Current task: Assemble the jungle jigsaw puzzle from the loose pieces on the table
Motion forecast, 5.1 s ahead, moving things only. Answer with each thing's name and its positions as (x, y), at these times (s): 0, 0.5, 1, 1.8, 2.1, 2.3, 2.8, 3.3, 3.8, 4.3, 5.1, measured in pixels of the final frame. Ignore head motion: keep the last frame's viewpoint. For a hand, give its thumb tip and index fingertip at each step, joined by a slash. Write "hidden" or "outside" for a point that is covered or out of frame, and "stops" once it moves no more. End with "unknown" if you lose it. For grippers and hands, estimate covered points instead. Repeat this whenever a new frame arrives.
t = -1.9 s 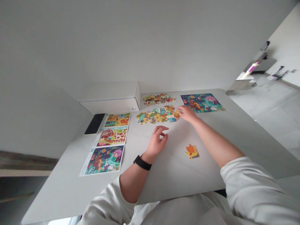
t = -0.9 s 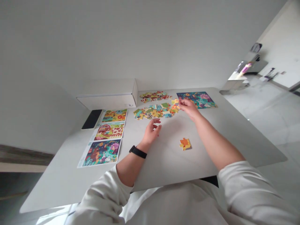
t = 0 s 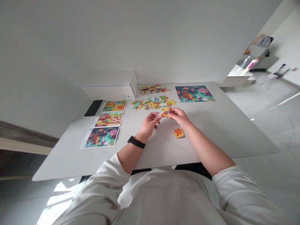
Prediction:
yellow puzzle piece with orange and blue details: (165, 112) (168, 116) (176, 122) (176, 123) stops
left hand: (162, 116)/(158, 114) (166, 120)/(161, 116) (173, 139)/(178, 135) (174, 142)/(177, 138) stops
right hand: (167, 114)/(169, 114) (168, 115)/(170, 112) (175, 124)/(178, 120) (178, 124)/(177, 122) (178, 124)/(177, 123) (178, 124)/(177, 122) (178, 125)/(177, 122) (178, 124)/(178, 121) (179, 126)/(177, 123) stops

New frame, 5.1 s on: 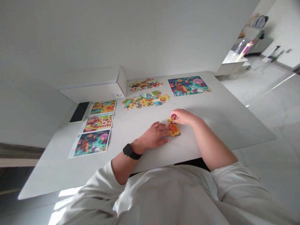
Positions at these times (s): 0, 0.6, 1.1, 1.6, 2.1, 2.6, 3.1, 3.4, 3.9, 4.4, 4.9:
yellow puzzle piece with orange leaf pattern: (164, 98) (164, 98) (164, 98) (164, 98) (164, 98) (163, 101) (163, 101) (166, 101) (167, 100) (162, 114) (162, 121)
blue puzzle piece: (158, 103) (158, 103) (158, 103) (158, 103) (155, 104) (149, 107) stops
left hand: (169, 141)/(172, 136) (168, 141)/(173, 133) (160, 123)/(164, 121) (146, 113)/(146, 113) (142, 113)/(144, 112) (144, 114)/(146, 112) (146, 115)/(147, 113) (147, 115)/(149, 113) (150, 117)/(152, 115) (154, 118)/(153, 114) (157, 125)/(159, 119)
right hand: (174, 122)/(171, 119) (173, 123)/(172, 120) (174, 113)/(174, 114) (174, 111)/(173, 112) (160, 108)/(156, 104) (163, 104)/(163, 101) (163, 106)/(163, 102) (167, 104)/(169, 100) (169, 104)/(172, 102) (161, 109)/(161, 105) (157, 115)/(157, 111)

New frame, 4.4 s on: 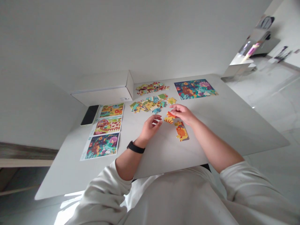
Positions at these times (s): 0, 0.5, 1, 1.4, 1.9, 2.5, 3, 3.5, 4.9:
yellow puzzle piece with orange leaf pattern: (170, 118) (171, 125) (176, 135) (175, 137) (176, 137) (176, 138) (176, 137) stops
left hand: (163, 122)/(161, 118) (166, 129)/(168, 123) (171, 140)/(175, 134) (171, 143)/(176, 137) (172, 143)/(176, 138) (172, 142)/(177, 139) (173, 142)/(178, 139) (177, 145)/(182, 139) (140, 102)/(138, 95)
right hand: (170, 113)/(170, 108) (166, 119)/(165, 114) (178, 117)/(176, 115) (182, 131)/(180, 132) (182, 132)/(180, 133) (182, 131)/(180, 133) (182, 133)/(180, 133) (186, 133)/(183, 132) (173, 108)/(175, 105)

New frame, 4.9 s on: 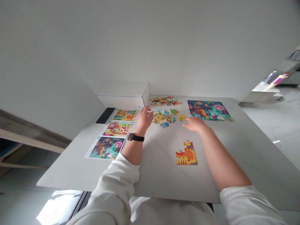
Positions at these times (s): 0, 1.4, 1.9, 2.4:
blue puzzle piece: (165, 124) (174, 128) stops
left hand: (151, 113)/(151, 107) (155, 123)/(157, 115) (155, 121)/(156, 118) (155, 121)/(156, 115)
right hand: (183, 125)/(185, 122) (176, 127)/(174, 126) (177, 125)/(174, 123) (177, 125)/(174, 122)

